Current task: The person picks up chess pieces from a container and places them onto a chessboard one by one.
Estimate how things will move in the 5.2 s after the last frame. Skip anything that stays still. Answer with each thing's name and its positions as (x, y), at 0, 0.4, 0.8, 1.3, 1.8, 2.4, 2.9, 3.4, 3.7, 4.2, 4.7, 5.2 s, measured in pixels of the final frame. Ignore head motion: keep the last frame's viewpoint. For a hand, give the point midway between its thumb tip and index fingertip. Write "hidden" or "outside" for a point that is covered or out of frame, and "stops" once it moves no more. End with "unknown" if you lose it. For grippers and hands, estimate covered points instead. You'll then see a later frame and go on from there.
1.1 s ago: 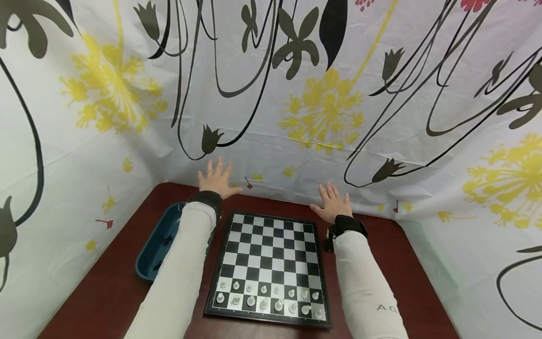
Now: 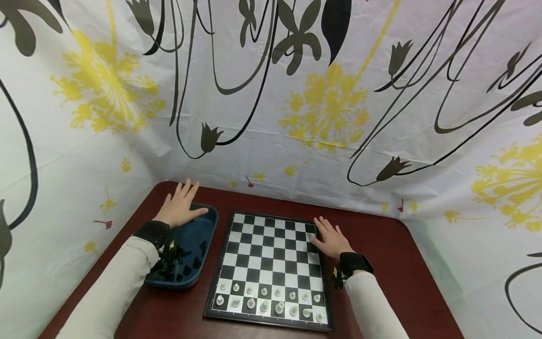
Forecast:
black chess pawn: (203, 246) (203, 246) (203, 246) (203, 246) (203, 246) (203, 246) (205, 242) (203, 247) (202, 245) (201, 238) (209, 215) (228, 214)
left hand: (205, 196) (194, 205) (191, 218) (193, 230) (199, 234) (207, 242) (209, 244) (207, 246) (204, 247) (203, 240) (211, 218) (230, 215)
right hand: (317, 230) (316, 239) (317, 248) (317, 251) (319, 251) (322, 251) stops

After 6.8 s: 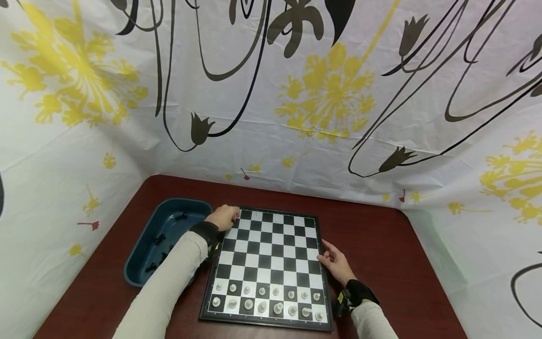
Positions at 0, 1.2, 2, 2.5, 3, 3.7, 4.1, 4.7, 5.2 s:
left hand: (237, 223) (214, 212) (193, 225) (189, 241) (189, 247) (187, 253) (185, 252) (185, 250) (186, 246)

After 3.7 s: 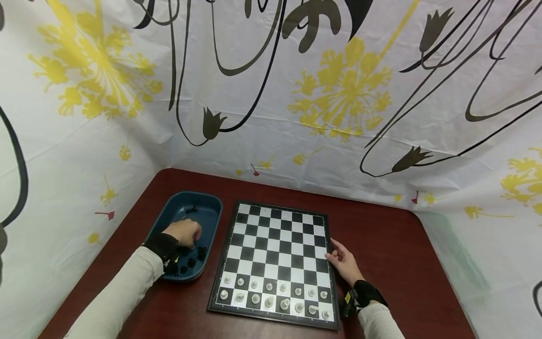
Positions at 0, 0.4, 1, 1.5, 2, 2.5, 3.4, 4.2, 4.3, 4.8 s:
black chess pawn: (194, 244) (195, 244) (195, 244) (195, 240) (195, 223) (202, 208) (241, 207) (256, 214) stops
left hand: (196, 246) (194, 245) (195, 244) (196, 240) (197, 225) (205, 210) (244, 207) (258, 215) stops

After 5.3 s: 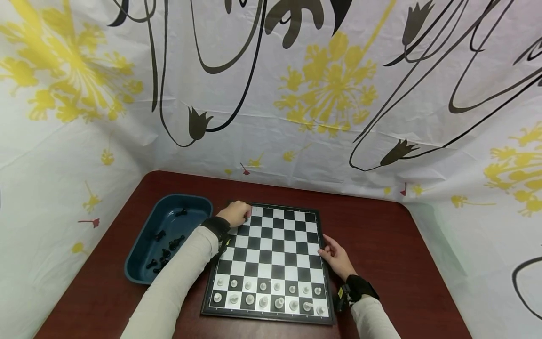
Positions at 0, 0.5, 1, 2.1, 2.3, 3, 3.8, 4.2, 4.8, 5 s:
left hand: (248, 220) (249, 217) (241, 211) (195, 208) (187, 210) (173, 222) (178, 238) (176, 244) (173, 246) (170, 247)

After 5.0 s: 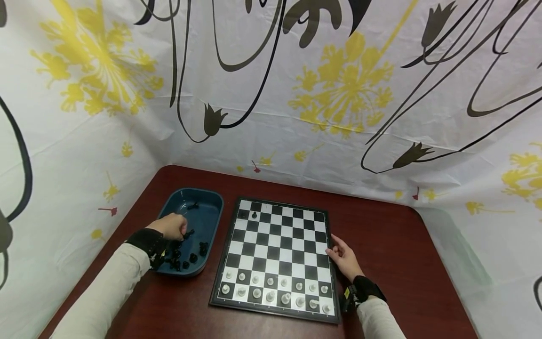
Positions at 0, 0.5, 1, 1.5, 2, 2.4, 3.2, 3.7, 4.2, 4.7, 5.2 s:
black chess rook: (185, 235) (183, 229) (183, 216) (194, 201) (213, 190) (225, 192) (246, 198) (248, 201) stops
small black chess piece: (191, 232) (191, 231) (210, 229) stops
left hand: (183, 239) (183, 231) (183, 216) (196, 202) (214, 191) (228, 194) (250, 196) (252, 200) (251, 202) (251, 200) (244, 196)

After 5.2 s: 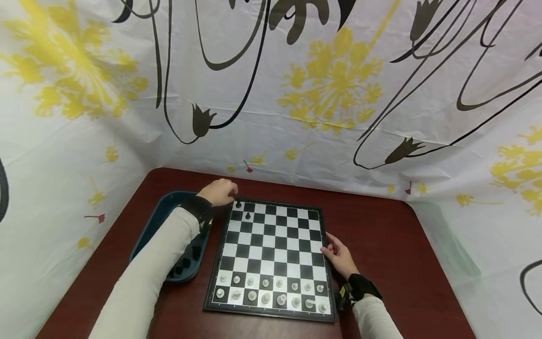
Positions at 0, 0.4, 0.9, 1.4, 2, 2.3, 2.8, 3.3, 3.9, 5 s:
black chess piece: hidden hidden hidden hidden hidden hidden hidden hidden (170, 229) (183, 201)
left hand: (236, 197) (216, 195) (195, 195) (184, 202) (176, 221) (174, 227) (173, 230) (173, 229) (169, 232) (185, 201)

